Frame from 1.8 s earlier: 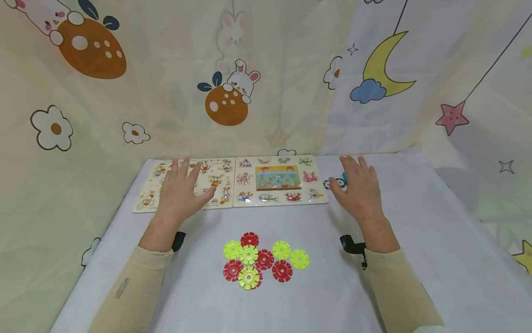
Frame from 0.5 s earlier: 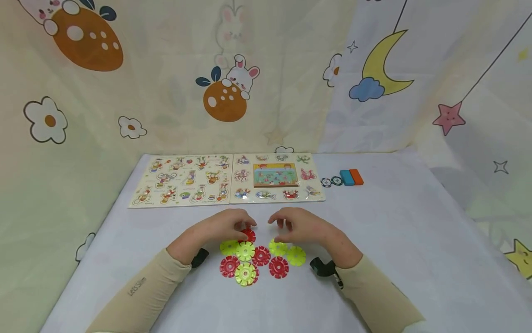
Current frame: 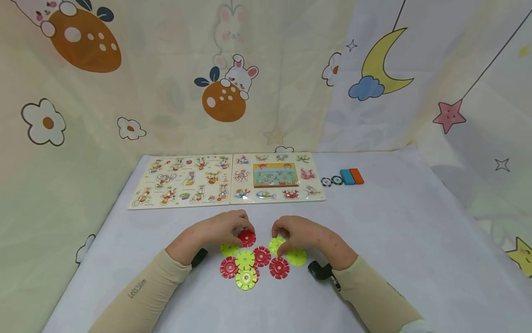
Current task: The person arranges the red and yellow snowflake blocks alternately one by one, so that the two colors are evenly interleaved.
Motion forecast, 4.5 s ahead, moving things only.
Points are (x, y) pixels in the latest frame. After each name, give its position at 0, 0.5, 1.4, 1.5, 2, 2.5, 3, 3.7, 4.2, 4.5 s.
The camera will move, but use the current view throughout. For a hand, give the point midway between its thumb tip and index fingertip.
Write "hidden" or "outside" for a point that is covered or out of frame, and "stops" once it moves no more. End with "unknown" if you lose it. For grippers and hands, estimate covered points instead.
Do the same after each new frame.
red snowflake block: (247, 238) (246, 238) (244, 238) (244, 238) (238, 221) (201, 202) (174, 210) (180, 215) stops
yellow snowflake block: (278, 246) (278, 246) (278, 246) (278, 246) (278, 246) (278, 246) (278, 246) (278, 246) (281, 245) (270, 223)
left hand: (251, 242) (250, 242) (249, 243) (249, 244) (241, 226) (204, 205) (177, 210) (181, 217) stops
right hand: (276, 248) (276, 248) (276, 248) (276, 248) (277, 248) (277, 248) (277, 248) (277, 249) (280, 246) (269, 222)

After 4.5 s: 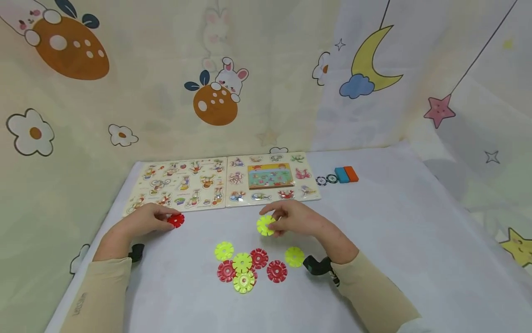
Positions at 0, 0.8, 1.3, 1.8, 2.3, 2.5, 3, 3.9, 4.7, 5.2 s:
yellow snowflake block: (266, 225) (194, 216) (191, 221) stops
red snowflake block: (258, 258) (258, 258) (258, 258) (258, 258) (258, 258) (258, 258) (259, 258) (245, 223) (208, 216) (207, 217)
left hand: (176, 221) (176, 221) (175, 221) (188, 221) stops
right hand: (264, 224) (193, 216) (194, 223) (194, 221) (201, 224) (214, 239) (255, 263) (243, 222) (209, 213) (208, 220)

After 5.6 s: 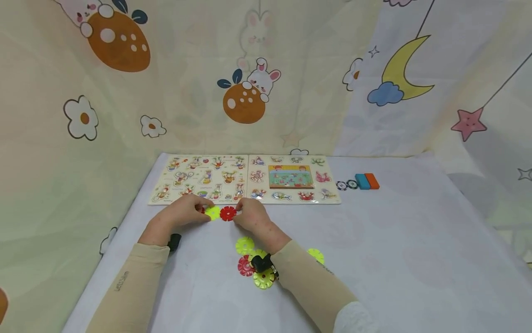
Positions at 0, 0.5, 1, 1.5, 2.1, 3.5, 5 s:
yellow snowflake block: (244, 246) (244, 246) (244, 246) (244, 246) (244, 246) (247, 210) (245, 213)
left hand: (214, 214) (214, 214) (213, 215) (232, 215) stops
right hand: (236, 216) (233, 213) (233, 214) (236, 215) (246, 248) (249, 211) (250, 215)

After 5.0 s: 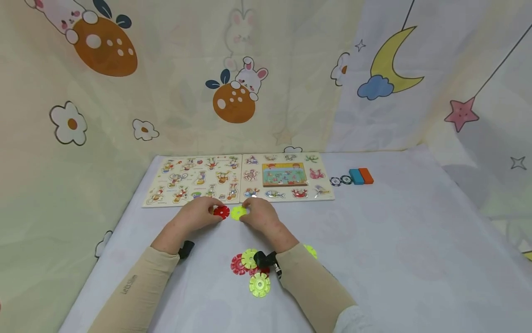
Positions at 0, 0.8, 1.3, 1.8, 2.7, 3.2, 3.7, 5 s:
red snowflake block: (239, 265) (239, 265) (236, 265) (226, 259) (258, 211) stops
left hand: (223, 214) (238, 212) (238, 212) (237, 212) (238, 212) (238, 212) (251, 213) (254, 211)
right hand: (243, 214) (241, 213) (241, 268) (229, 258) (256, 210) (260, 213) (261, 213) (308, 258)

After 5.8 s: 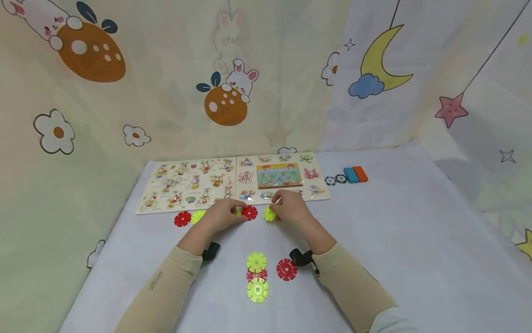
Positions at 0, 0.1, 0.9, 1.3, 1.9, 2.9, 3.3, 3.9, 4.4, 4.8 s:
red snowflake block: (257, 276) (257, 276) (257, 276) (257, 276) (257, 276) (277, 219) (285, 211) stops
yellow snowflake block: (256, 263) (256, 263) (256, 263) (256, 263) (258, 250) stops
left hand: (249, 214) (249, 214) (263, 214) (265, 212) (265, 212) (266, 213) (266, 214) (280, 212) stops
right hand: (273, 207) (272, 210) (273, 214) (267, 222) (256, 259) (280, 219) (290, 212) (288, 214) (276, 233) (263, 261)

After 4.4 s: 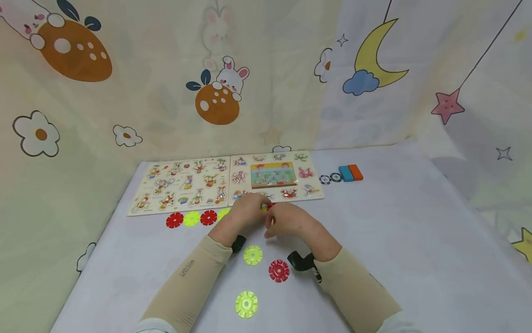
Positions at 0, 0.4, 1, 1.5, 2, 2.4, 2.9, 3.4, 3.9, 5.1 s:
yellow snowflake block: (253, 255) (250, 255) (272, 226) (294, 208) (291, 209) (291, 208) (288, 208) (288, 208) (288, 208) hidden
red snowflake block: (278, 271) (278, 271) (278, 271) (278, 271) (278, 271) (278, 271) (278, 271) (271, 265) (296, 215) (307, 207)
left hand: (272, 211) (273, 212) (273, 212) (273, 212) (280, 210) (290, 210) (289, 210) (289, 210) (289, 211) (307, 210)
right hand: (268, 234) (255, 263) (274, 221) (299, 207) (298, 212) (298, 211) (285, 238) (278, 268) (295, 218) (315, 212)

